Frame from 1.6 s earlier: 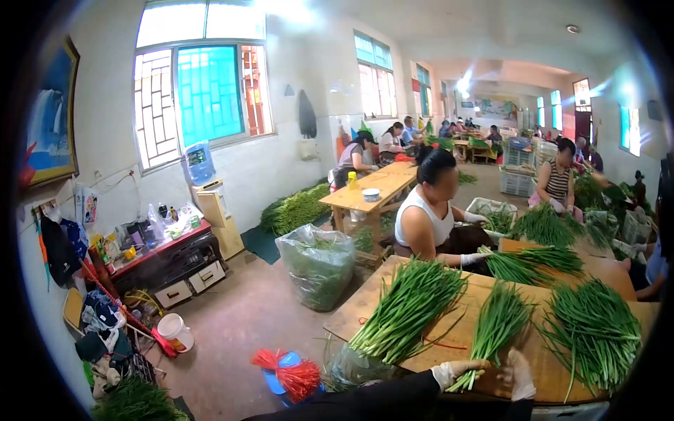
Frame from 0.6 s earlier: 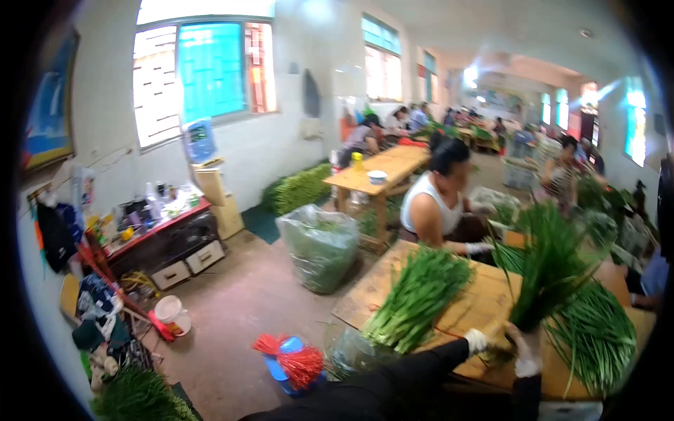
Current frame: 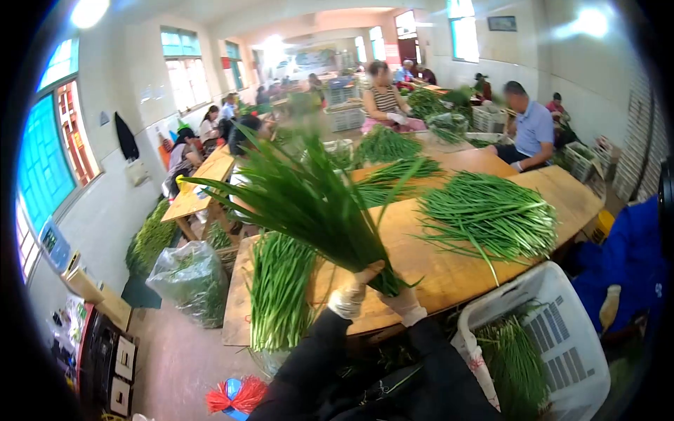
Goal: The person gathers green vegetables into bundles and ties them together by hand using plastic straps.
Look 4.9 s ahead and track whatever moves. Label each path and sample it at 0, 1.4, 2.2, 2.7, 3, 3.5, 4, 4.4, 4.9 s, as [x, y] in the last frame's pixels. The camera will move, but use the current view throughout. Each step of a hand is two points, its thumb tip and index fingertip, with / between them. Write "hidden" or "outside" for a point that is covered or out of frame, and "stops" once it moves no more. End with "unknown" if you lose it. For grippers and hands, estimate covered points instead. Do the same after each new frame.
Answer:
bunch of green chives: [332, 226] [392, 302] [386, 291] [401, 257] [401, 303] [401, 316] [418, 298] [431, 295] [364, 323]
left hand: [380, 266]/[379, 253] [385, 340]/[394, 344] [384, 325]/[398, 316] [398, 308]/[415, 284] [406, 342]/[417, 339] [402, 375]/[413, 368] [384, 370]/[385, 370] [353, 394]/[353, 390] [359, 306]/[384, 296]
right hand: [374, 294]/[383, 269] [393, 354]/[375, 359] [424, 307]/[439, 294] [382, 394]/[379, 389] [432, 361]/[398, 362] [408, 331]/[378, 322] [411, 311]/[392, 295] [422, 305]/[406, 287] [376, 323]/[357, 351]

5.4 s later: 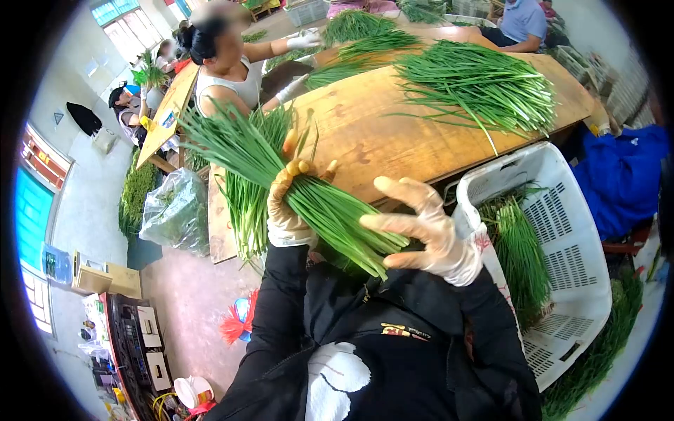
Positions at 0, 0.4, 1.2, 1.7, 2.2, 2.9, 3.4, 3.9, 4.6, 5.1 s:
bunch of green chives: [295, 189] [271, 182] [268, 199] [256, 193] [251, 200] [198, 195] [244, 185] [331, 166] [331, 167] [284, 168]
left hand: [284, 183]/[287, 160] [289, 183]/[281, 144] [258, 190]/[262, 151] [277, 182]/[275, 162] [292, 194]/[287, 173] [175, 177]/[182, 163] [204, 165]/[204, 146] [359, 206]/[358, 185] [228, 248]/[232, 239] [210, 234]/[210, 223]
right hand: [387, 262]/[374, 223] [416, 224]/[405, 222] [374, 199]/[371, 207] [362, 216]/[347, 198] [369, 247]/[379, 245] [413, 289]/[423, 284] [332, 215]/[343, 197] [384, 228]/[378, 137] [331, 113]/[329, 108] [274, 134]/[272, 135]

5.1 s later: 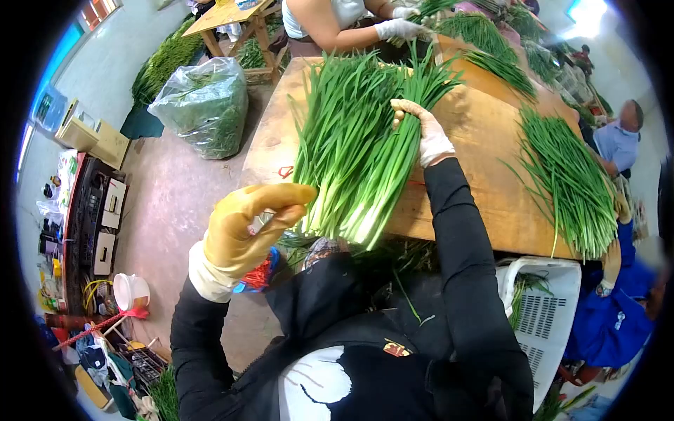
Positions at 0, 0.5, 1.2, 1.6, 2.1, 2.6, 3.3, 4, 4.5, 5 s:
bunch of green chives: [398, 153] [391, 128] [406, 153] stops
left hand: [292, 210]/[301, 195] [380, 226]/[389, 198] [404, 246]/[419, 218] [308, 193]/[321, 177] [317, 195]/[319, 189] [328, 300]/[333, 289] [336, 198]/[324, 161] [343, 215]/[344, 206] [380, 177]/[368, 142] [370, 176]/[362, 134]
right hand: [404, 104]/[398, 102] [411, 103]/[413, 109] [411, 161]/[420, 141] [433, 152]/[429, 138] [337, 163]/[375, 116] [343, 163]/[376, 123] [384, 189]/[378, 179] [434, 230]/[433, 229] [403, 221]/[393, 225] [365, 220]/[377, 230]

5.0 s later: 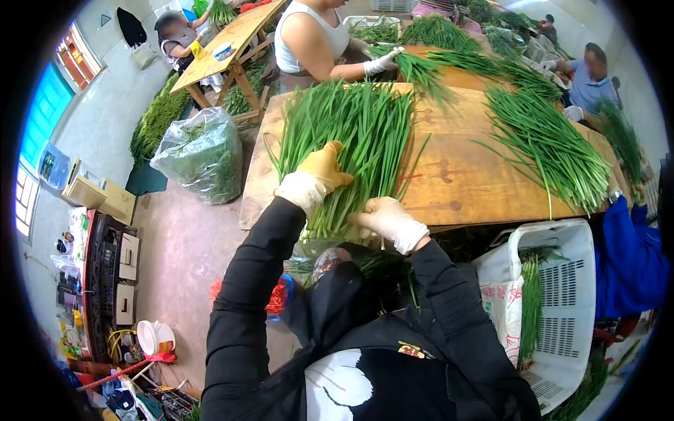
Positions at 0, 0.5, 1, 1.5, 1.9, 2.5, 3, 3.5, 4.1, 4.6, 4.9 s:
bunch of green chives: hidden hidden hidden hidden hidden [526, 156] [495, 137] [456, 157] [545, 174] [529, 104] [553, 90]
left hand: [347, 180]/[335, 146] [372, 193]/[383, 170] [373, 192]/[386, 164] [461, 247]/[477, 214] [478, 230]/[498, 190] [486, 212]/[482, 182] [490, 153]/[483, 168] [462, 194]/[468, 194] [496, 290]/[508, 258] [510, 186]/[504, 121] [520, 169]/[518, 125]
right hand: [350, 217]/[364, 225] [363, 214]/[373, 219] [431, 285]/[427, 273] [574, 203]/[599, 179] [597, 162]/[600, 150] [511, 198]/[518, 198] [486, 168]/[496, 166] [477, 211]/[467, 201] [527, 216]/[515, 172] [525, 126]/[509, 115] [524, 124]/[526, 105]

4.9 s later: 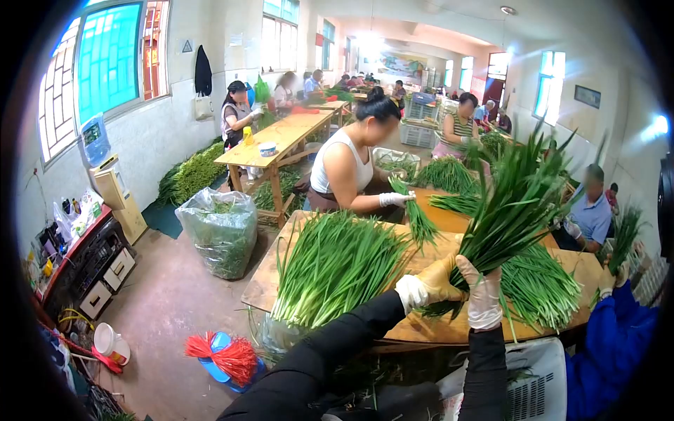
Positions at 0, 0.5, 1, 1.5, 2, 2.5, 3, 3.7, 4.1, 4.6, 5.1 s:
bunch of green chives: [495, 234] [435, 227] [446, 222] [467, 232] [434, 309] [435, 315] [434, 324] [430, 324] [435, 322] stops
left hand: [462, 296]/[467, 263] [451, 270]/[447, 259] [459, 284]/[461, 267] [477, 260]/[470, 243] [420, 350]/[419, 354] [425, 355]/[424, 358] [425, 357]/[427, 354] [428, 343]/[443, 351] [430, 350]/[437, 354] [426, 347]/[437, 356] [428, 357]/[436, 364]
right hand: [461, 263]/[467, 248] [413, 328]/[442, 289] [419, 313]/[434, 296] [423, 324]/[428, 317] [418, 355]/[413, 353] [417, 367]/[406, 362] [424, 364]/[409, 363] [427, 369]/[403, 379] [415, 369]/[428, 375] [445, 363]/[443, 370] [425, 369]/[422, 378]

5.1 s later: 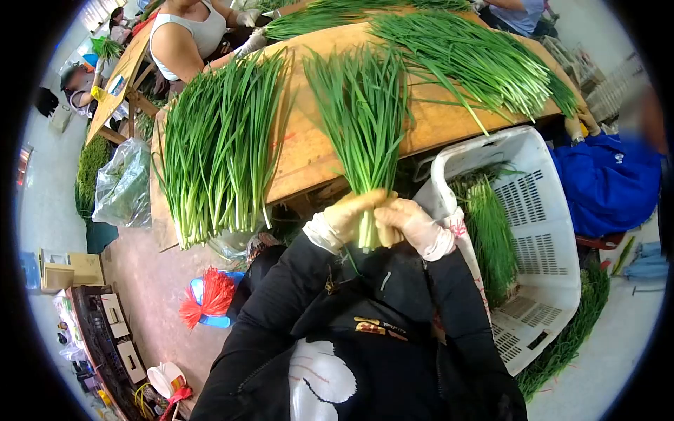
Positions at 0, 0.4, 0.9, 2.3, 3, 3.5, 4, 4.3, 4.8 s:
bunch of green chives: [365, 142] [364, 147] [348, 101] [318, 148] [375, 174] [445, 8] [429, 14] outside outside
left hand: [375, 194]/[392, 196] [368, 215]/[385, 195] [338, 145]/[364, 142] [318, 187]/[356, 181] [369, 279]/[381, 274] [387, 148]/[353, 52] [384, 132]/[359, 80] [404, 113]/[372, 48] [333, 148]/[286, 87]
right hand: [380, 212]/[383, 225] [530, 212]/[523, 220] [344, 280]/[354, 288] [434, 212]/[427, 189] [369, 197]/[337, 163] [341, 80]/[350, 22] [344, 93]/[358, 39] [367, 26]/outside [206, 57]/[224, 2]

